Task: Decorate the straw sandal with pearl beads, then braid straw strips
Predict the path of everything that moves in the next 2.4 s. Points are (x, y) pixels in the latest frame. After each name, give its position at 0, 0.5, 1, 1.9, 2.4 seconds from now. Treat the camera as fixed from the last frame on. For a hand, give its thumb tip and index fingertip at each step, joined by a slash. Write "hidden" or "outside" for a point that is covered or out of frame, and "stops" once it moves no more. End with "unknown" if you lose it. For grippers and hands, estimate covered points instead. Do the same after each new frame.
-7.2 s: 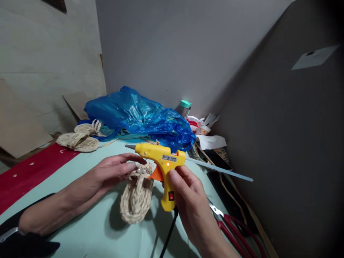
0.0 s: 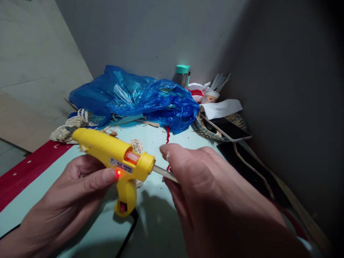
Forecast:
yellow hot glue gun: (119, 161) (121, 163) (121, 165) (118, 159) (128, 160)
translucent glue stick: hidden hidden (161, 174) (187, 182) hidden
left hand: (125, 168)/(125, 147) (123, 171)/(127, 145) (124, 174)/(129, 155) (127, 165)/(130, 149) (129, 165)/(143, 162)

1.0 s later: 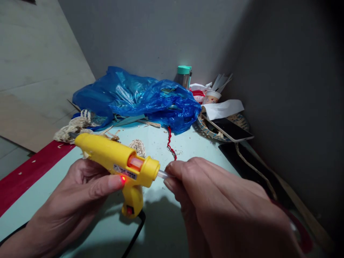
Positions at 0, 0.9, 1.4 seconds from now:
yellow hot glue gun: (124, 166) (120, 160) (130, 160)
translucent glue stick: (163, 175) (189, 183) hidden
left hand: (126, 175)/(131, 156) (129, 165)/(133, 150) (132, 165)/(145, 163)
right hand: (173, 175)/(173, 193) (170, 182)/(166, 163) (117, 198)/(131, 182)

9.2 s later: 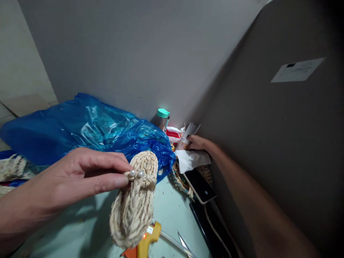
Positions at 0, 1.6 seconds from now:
right hand: (181, 145)/(180, 144) (184, 135)/(184, 135)

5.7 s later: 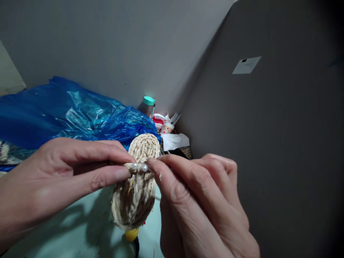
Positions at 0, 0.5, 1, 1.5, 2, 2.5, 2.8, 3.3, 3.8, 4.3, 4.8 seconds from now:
woven straw sandal with pearls: hidden hidden (135, 192) (136, 186) (135, 184) (135, 186) (135, 187) (135, 187) (128, 190) (90, 222) (83, 227)
white pearl bead: (145, 168) (146, 170) (146, 171) (146, 171) (147, 171) (147, 169) (148, 171) (148, 172) (139, 177) (98, 217) (91, 235)
right hand: (150, 177)/(151, 162) (179, 171)/(167, 156) (156, 175)/(152, 172) (152, 169)/(151, 171) (156, 168)/(152, 171) (161, 174)/(150, 172) (157, 170)/(152, 172) (158, 172)/(151, 174) (200, 171)/(191, 164) (158, 160)/(163, 180) (114, 198)/(114, 196)

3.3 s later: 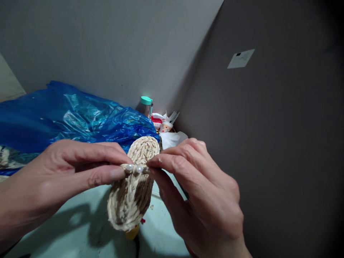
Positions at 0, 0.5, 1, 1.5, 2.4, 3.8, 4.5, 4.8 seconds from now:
woven straw sandal with pearls: (134, 184) (128, 187) (92, 217) (86, 222) (129, 161) stops
white pearl bead: (146, 169) (138, 174) (99, 212) (95, 230) (136, 145) (134, 148) (136, 145) (137, 145)
left hand: (124, 169)/(130, 174) (121, 168)/(121, 179) (91, 192)/(101, 197) (95, 192)/(114, 185) (117, 157)/(128, 149) (117, 154)/(125, 146) (122, 151)/(132, 145) (124, 151)/(135, 149)
right hand: (154, 168)/(147, 170) (194, 166)/(184, 159) (156, 158)/(161, 176) (115, 195)/(114, 194) (138, 161)/(138, 161) (136, 165)/(137, 165) (138, 160)/(137, 160) (138, 160)/(137, 161)

